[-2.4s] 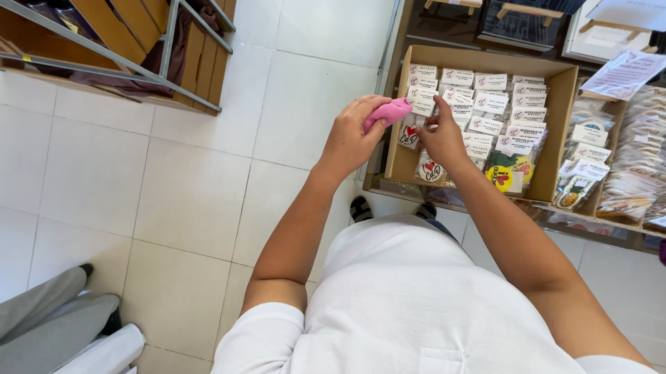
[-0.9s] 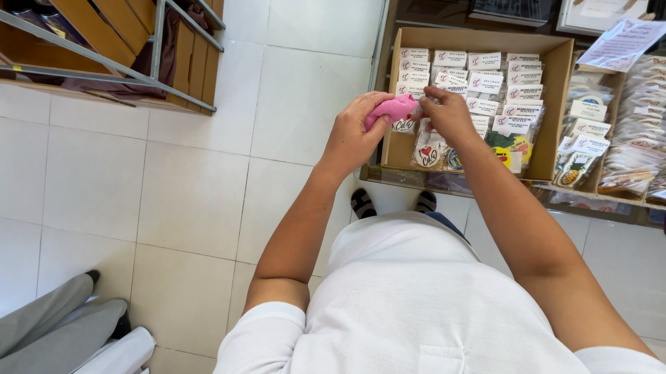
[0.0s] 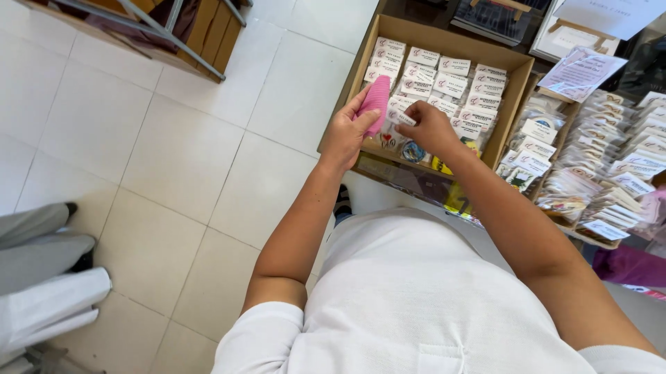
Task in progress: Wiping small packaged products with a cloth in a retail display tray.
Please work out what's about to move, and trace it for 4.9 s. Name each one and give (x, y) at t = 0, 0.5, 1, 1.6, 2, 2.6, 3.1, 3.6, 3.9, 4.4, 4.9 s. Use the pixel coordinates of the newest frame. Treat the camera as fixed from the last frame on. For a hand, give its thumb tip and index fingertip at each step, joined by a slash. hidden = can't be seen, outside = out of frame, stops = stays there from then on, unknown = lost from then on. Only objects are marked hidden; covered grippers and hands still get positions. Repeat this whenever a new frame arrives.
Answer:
pink cloth: (376, 102) (419, 121) (448, 141) (456, 144) (468, 164) (409, 176) (377, 142) (368, 108) (362, 100) (373, 114) (360, 106)
heart-logo keychain packet: (393, 127) (437, 135) (465, 160) (495, 183) (508, 172) (450, 163) (404, 141) (358, 144) (341, 129) (337, 108) (374, 100)
left hand: (377, 110)/(373, 86) (409, 138)/(413, 109) (428, 160)/(447, 137) (445, 162)/(457, 135) (453, 178)/(474, 162) (395, 184)/(412, 177) (375, 152)/(376, 127) (356, 125)/(363, 96) (346, 118)/(359, 97) (358, 127)/(372, 111) (349, 112)/(359, 94)
right hand: (396, 131)/(409, 120) (443, 117)/(432, 119) (460, 134)/(447, 137) (470, 149)/(455, 149) (471, 146)/(455, 146) (451, 132)/(432, 132) (418, 116)/(411, 111) (416, 99)/(373, 101) (404, 95)/(367, 95) (408, 90)/(371, 87) (419, 101)/(426, 81)

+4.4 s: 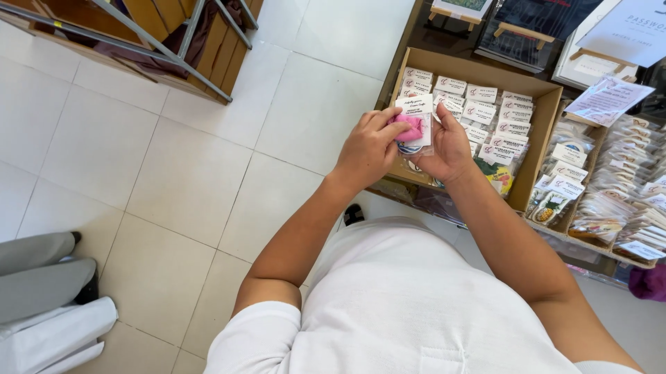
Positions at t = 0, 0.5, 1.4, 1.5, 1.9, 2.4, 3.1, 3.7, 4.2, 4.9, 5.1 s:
pink cloth: (409, 128) (396, 120) (402, 123) (401, 122) (404, 122) (406, 126) (406, 130) (435, 125) (431, 133) (410, 155) (386, 130)
heart-logo keychain packet: (415, 123) (437, 114) (420, 136) (411, 132) stops
heart-logo keychain packet: (392, 126) (392, 126) (392, 126) (392, 126) (392, 126) (392, 126) (441, 133) (439, 115) (441, 115) (436, 132) (432, 131)
left hand: (394, 141)/(408, 125) (384, 127)/(394, 109) (392, 128)/(403, 112) (392, 128)/(403, 112) (395, 129)/(406, 113) (397, 132)/(408, 117) (399, 137)/(409, 121) (418, 140)/(436, 124) (416, 152)/(433, 134) (407, 153)/(415, 137) (379, 132)/(385, 112)
right hand: (440, 104)/(403, 102) (449, 114)/(454, 95) (426, 140)/(432, 122) (429, 137)/(433, 120) (446, 131)/(447, 118) (440, 150)/(453, 135) (445, 130)/(445, 128) (457, 111)/(450, 113) (460, 111)/(451, 111) (450, 120)/(448, 122) (445, 120)/(445, 124)

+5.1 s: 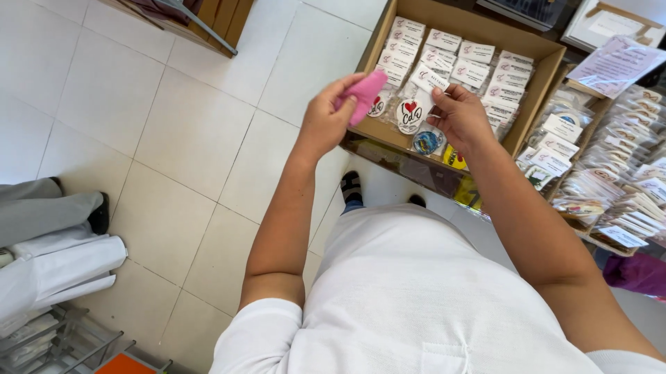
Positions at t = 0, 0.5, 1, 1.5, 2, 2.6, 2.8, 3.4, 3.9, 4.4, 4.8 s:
pink cloth: (363, 96) (368, 93) (393, 94) (391, 91) (391, 85) (394, 77) (405, 77) (404, 83) (396, 83) (410, 80) (405, 84)
heart-logo keychain packet: (417, 100) (382, 116) (391, 124) (399, 104) stops
left hand: (355, 98)/(363, 75) (359, 94)/(370, 71) (384, 94)/(399, 70) (381, 91)/(396, 69) (381, 87)/(395, 64) (384, 77)/(393, 39) (392, 71)/(407, 56) (401, 81)/(403, 69) (394, 81)/(396, 67) (408, 78)/(410, 64) (403, 81)/(406, 68)
right hand: (433, 88)/(433, 92) (401, 112)/(404, 103) (419, 107)/(420, 90) (428, 87)/(433, 62) (436, 74)/(434, 58) (465, 63)/(463, 51) (460, 94)/(469, 78) (436, 107)/(454, 62) (437, 109)/(457, 52) (444, 123)/(447, 106) (435, 101)/(458, 54)

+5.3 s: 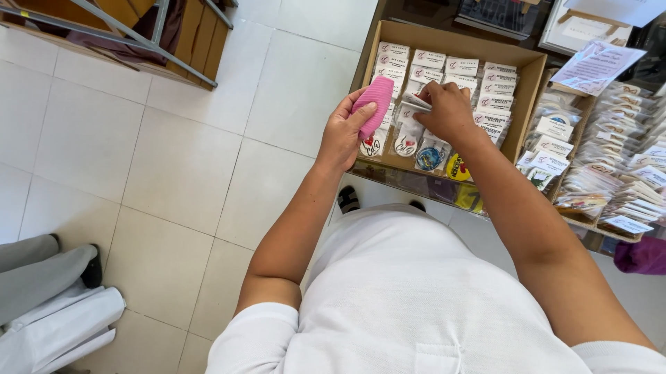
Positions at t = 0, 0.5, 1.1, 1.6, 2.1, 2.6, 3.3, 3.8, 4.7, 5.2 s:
pink cloth: (373, 106) (373, 101) (355, 107) (366, 107) (390, 103) (393, 103) (388, 98) (387, 95) (384, 93) (389, 99)
bunch of heart-logo keychain packets: (411, 123) (391, 122) (382, 117) (408, 100) (449, 90) (449, 72) (471, 68) stops
small stack of heart-logo keychain packets: hidden hidden hidden (407, 74) (407, 74) (407, 74) (407, 74) (414, 67) (435, 59) (447, 118)
left hand: (371, 104)/(372, 90) (372, 99)/(371, 85) (351, 105)/(353, 91) (363, 106)/(366, 93) (388, 102)/(388, 89) (395, 102)/(390, 91) (391, 95)/(384, 85) (389, 94)/(382, 84) (385, 91)/(377, 80) (390, 98)/(384, 85)
right hand: (415, 120)/(423, 103) (406, 110)/(413, 89) (395, 122)/(411, 85) (432, 107)/(442, 91) (464, 98)/(469, 81) (448, 80)/(465, 48) (410, 73)/(417, 36) (408, 81)/(422, 47) (431, 69)/(433, 52) (439, 124)/(443, 100)

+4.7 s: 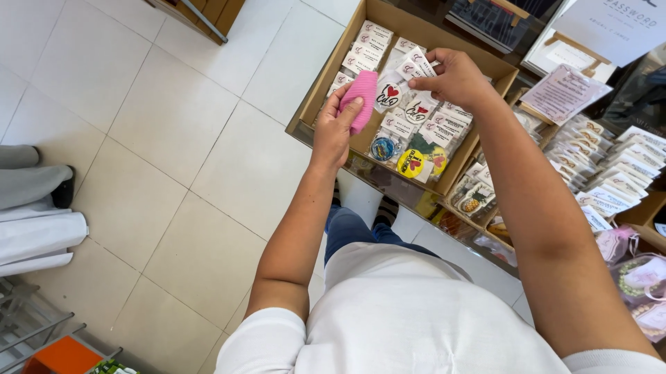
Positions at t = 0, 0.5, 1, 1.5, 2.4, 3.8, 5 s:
pink cloth: (359, 100) (363, 107) (370, 104) (361, 93) (353, 92) (375, 115) (419, 54)
small stack of heart-logo keychain packets: (400, 83) (403, 142) (401, 177) stops
heart-logo keychain packet: (401, 54) (401, 54) (401, 54) (401, 54) (388, 108) (420, 120) hidden
left hand: (359, 99)/(356, 84) (363, 106)/(362, 91) (368, 102)/(369, 89) (358, 90)/(362, 76) (350, 89)/(358, 76) (373, 119)/(374, 102) (409, 63)/(418, 51)
right hand: (411, 85)/(418, 68) (410, 142)/(420, 118) (416, 101)/(421, 90) (412, 90)/(420, 73) (401, 115)/(423, 84) (423, 139)/(433, 129) (413, 120)/(420, 100)

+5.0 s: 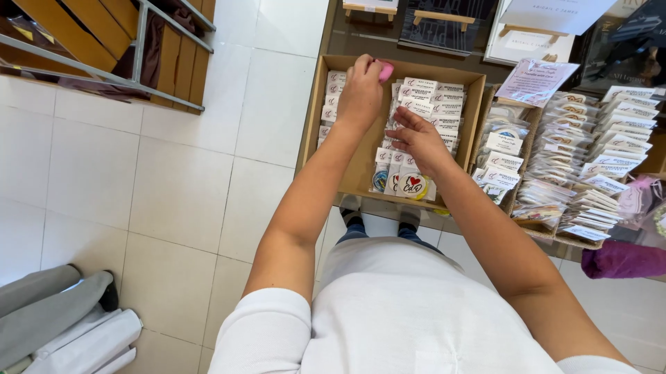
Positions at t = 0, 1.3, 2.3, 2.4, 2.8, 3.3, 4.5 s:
pink cloth: (383, 71) (362, 168) (396, 174) (399, 179) (403, 186) (392, 176) (383, 174)
small stack of heart-logo keychain packets: (413, 178) (413, 178) (413, 178) (413, 178) (413, 178) (421, 192) (406, 160)
left hand: (377, 82)/(381, 68) (364, 173)/(356, 168) (388, 161)/(400, 151) (398, 169)/(399, 147) (412, 212)/(413, 167) (402, 173)/(395, 165) (383, 168)/(388, 155)
right hand: (400, 131)/(399, 109) (399, 139)/(391, 125) (399, 178)/(399, 168) (399, 179)/(401, 170) (412, 179)/(422, 172) (427, 186)/(443, 167) (423, 146)/(413, 144)

